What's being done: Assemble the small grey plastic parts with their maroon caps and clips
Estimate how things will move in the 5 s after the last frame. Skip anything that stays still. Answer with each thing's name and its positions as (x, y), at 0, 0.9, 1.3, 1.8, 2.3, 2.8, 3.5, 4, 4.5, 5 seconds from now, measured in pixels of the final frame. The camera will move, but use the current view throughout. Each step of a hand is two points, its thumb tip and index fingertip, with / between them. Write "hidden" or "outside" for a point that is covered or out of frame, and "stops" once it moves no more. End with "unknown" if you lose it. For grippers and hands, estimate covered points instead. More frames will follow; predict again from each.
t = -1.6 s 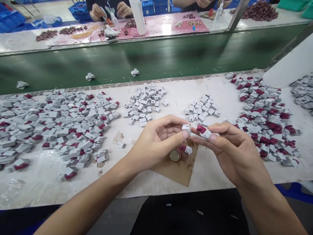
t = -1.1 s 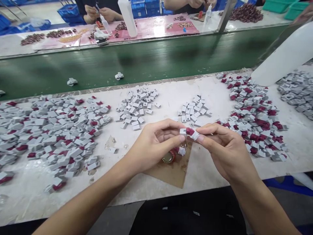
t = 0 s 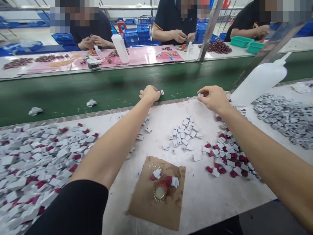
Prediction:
grey and maroon plastic part: (161, 93) (120, 109) stops
grey and maroon plastic part: (200, 96) (200, 182) (195, 184) (165, 191) (190, 167) (191, 163) (202, 157) (187, 120) (160, 94) (96, 116)
small grey plastic cap: hidden hidden (155, 132) (157, 150) (172, 156) (181, 160) (196, 154) hidden hidden hidden
left hand: (161, 98)/(159, 92) (154, 130)/(154, 132) (159, 136)/(157, 134) (162, 155)/(161, 152) (179, 163)/(177, 155) (189, 167)/(188, 160) (206, 163)/(198, 155) (188, 123)/(185, 122) (166, 98)/(165, 95) (208, 151)/(206, 147)
right hand: (195, 98)/(195, 95) (198, 180)/(196, 174) (201, 188)/(195, 186) (171, 201)/(160, 204) (195, 169)/(192, 164) (197, 164)/(194, 159) (204, 159)/(205, 157) (217, 124)/(209, 118) (206, 117)/(206, 122) (207, 146)/(200, 146)

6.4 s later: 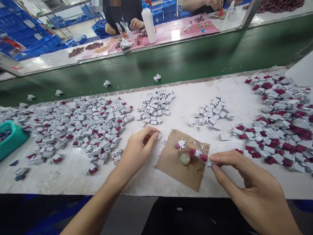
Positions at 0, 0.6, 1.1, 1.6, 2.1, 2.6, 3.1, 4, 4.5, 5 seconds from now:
grey and maroon plastic part: (207, 161) (187, 156) (188, 155) (205, 139) (214, 134) (190, 102) (168, 72) stops
grey and maroon plastic part: hidden hidden hidden hidden hidden (260, 85) (265, 79) (221, 161) (206, 160) (190, 159)
small grey plastic cap: (158, 136) (159, 138) (167, 135) (196, 138) (204, 134) hidden hidden hidden hidden hidden
small grey plastic cap: hidden hidden hidden hidden hidden hidden hidden (157, 119) (169, 129) (165, 131)
left hand: (158, 132)/(159, 137) (158, 141)/(161, 138) (171, 139)/(171, 136) (204, 144)/(202, 139) (211, 138)/(213, 138) unknown
right hand: (215, 165)/(211, 162) (197, 162)/(189, 161) (199, 160)/(192, 161) (213, 140)/(211, 139) (215, 136)/(211, 135) (254, 90)/(250, 89) (250, 89)/(248, 87) (225, 166)/(219, 162) (207, 159)/(202, 158) (198, 161)/(188, 161)

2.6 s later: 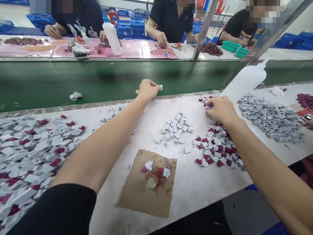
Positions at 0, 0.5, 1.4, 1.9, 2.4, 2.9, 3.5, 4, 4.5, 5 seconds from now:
grey and maroon plastic part: (120, 137) outside stops
grey and maroon plastic part: (207, 106) (202, 111) (181, 187) (161, 201) (145, 204) (156, 186) (174, 174) (175, 133) (158, 107) (148, 92)
grey and maroon plastic part: hidden hidden (212, 96) (212, 96) (212, 96) (212, 96) (212, 96) (212, 96) (182, 89) (190, 153)
small grey plastic cap: hidden hidden (121, 143) (133, 155) (130, 157) (146, 158) (166, 156) (171, 126) hidden hidden
right hand: (206, 108)/(203, 107) (198, 113)/(199, 110) (190, 184)/(185, 181) (173, 184)/(167, 184) (164, 188)/(154, 192) (172, 170)/(167, 168) (180, 158)/(177, 154) (178, 126)/(175, 123) (176, 87)/(176, 87) (190, 159)/(188, 155)

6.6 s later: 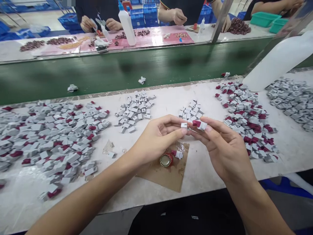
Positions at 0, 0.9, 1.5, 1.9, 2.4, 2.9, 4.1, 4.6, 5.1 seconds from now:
grey and maroon plastic part: hidden hidden (166, 68) (90, 80) stops
grey and maroon plastic part: (225, 75) (225, 75) (203, 76) (202, 95) (199, 151) (167, 163) (194, 133) (190, 94) (170, 75)
grey and maroon plastic part: hidden hidden hidden hidden hidden hidden (231, 68) (231, 68) (218, 69)
small grey plastic cap: (184, 125) (199, 119) hidden hidden hidden hidden hidden hidden hidden
small grey plastic cap: hidden hidden hidden (153, 92) (167, 110) (159, 135) (188, 131) hidden hidden
left hand: (194, 130)/(189, 124) (204, 123)/(204, 122) (169, 77)/(166, 76) (156, 96)/(156, 93) (171, 114)/(168, 109) (165, 140)/(163, 138) (200, 139)/(193, 132) (193, 98)/(189, 95) (170, 77)/(167, 74)
right hand: (205, 123)/(201, 118) (205, 122)/(203, 117) (200, 74)/(200, 72) (196, 101)/(199, 99) (202, 160)/(196, 156) (179, 166)/(168, 164) (197, 134)/(196, 129) (205, 95)/(203, 89) (207, 67)/(208, 66)

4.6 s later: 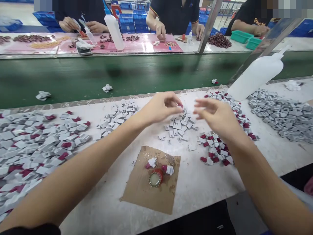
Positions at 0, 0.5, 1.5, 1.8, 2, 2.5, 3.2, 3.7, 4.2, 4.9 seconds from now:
grey and maroon plastic part: (180, 108) (161, 84) (133, 91) stops
grey and maroon plastic part: (215, 82) (206, 80) (178, 182) (164, 211) (145, 220) hidden (188, 175) (197, 143) (152, 90) (71, 94)
grey and maroon plastic part: hidden hidden hidden hidden hidden hidden hidden hidden (210, 107) (195, 181)
small grey plastic cap: hidden hidden hidden hidden (134, 129) (145, 146) (174, 148) (181, 137) hidden hidden
left hand: (183, 110)/(180, 107) (161, 86)/(158, 83) (178, 161)/(182, 159) (130, 133)/(137, 129) (132, 131)/(136, 131) (147, 149)/(150, 146) (181, 156)/(181, 151) (187, 141)/(186, 139) (154, 90)/(151, 90) (131, 135)/(132, 127)
right hand: (195, 106)/(193, 100) (196, 78)/(197, 77) (186, 169)/(182, 165) (180, 181)/(171, 183) (169, 188)/(157, 194) (173, 175)/(166, 176) (186, 153)/(183, 149) (189, 138)/(185, 132) (210, 110)/(207, 109) (199, 188)/(191, 178)

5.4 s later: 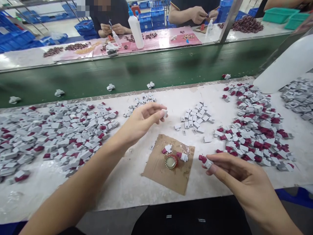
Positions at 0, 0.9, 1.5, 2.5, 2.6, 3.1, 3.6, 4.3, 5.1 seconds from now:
grey and maroon plastic part: (205, 161) (165, 168) (200, 127) (173, 78) (172, 79) (158, 77) stops
grey and maroon plastic part: (226, 76) (226, 76) (226, 76) (191, 82) (191, 80) (203, 140) (205, 157) (178, 166) (200, 131)
small grey plastic cap: (164, 113) (159, 124) (188, 124) hidden hidden hidden hidden hidden hidden
small grey plastic cap: hidden hidden hidden hidden hidden hidden (159, 106) (162, 128) (183, 127)
left hand: (166, 113)/(167, 112) (160, 126)/(162, 124) (197, 131)/(196, 125) (176, 83)/(172, 80) (175, 83)/(170, 81) (156, 107)/(153, 105) (158, 110)/(158, 108) (168, 129)/(160, 123) (190, 132)/(185, 127)
right hand: (208, 165)/(205, 159) (181, 165)/(173, 167) (205, 128)/(206, 123) (186, 76)/(190, 72) (185, 75)/(187, 73) (207, 149)/(201, 145) (212, 166)/(204, 163) (187, 169)/(177, 168) (204, 134)/(205, 128)

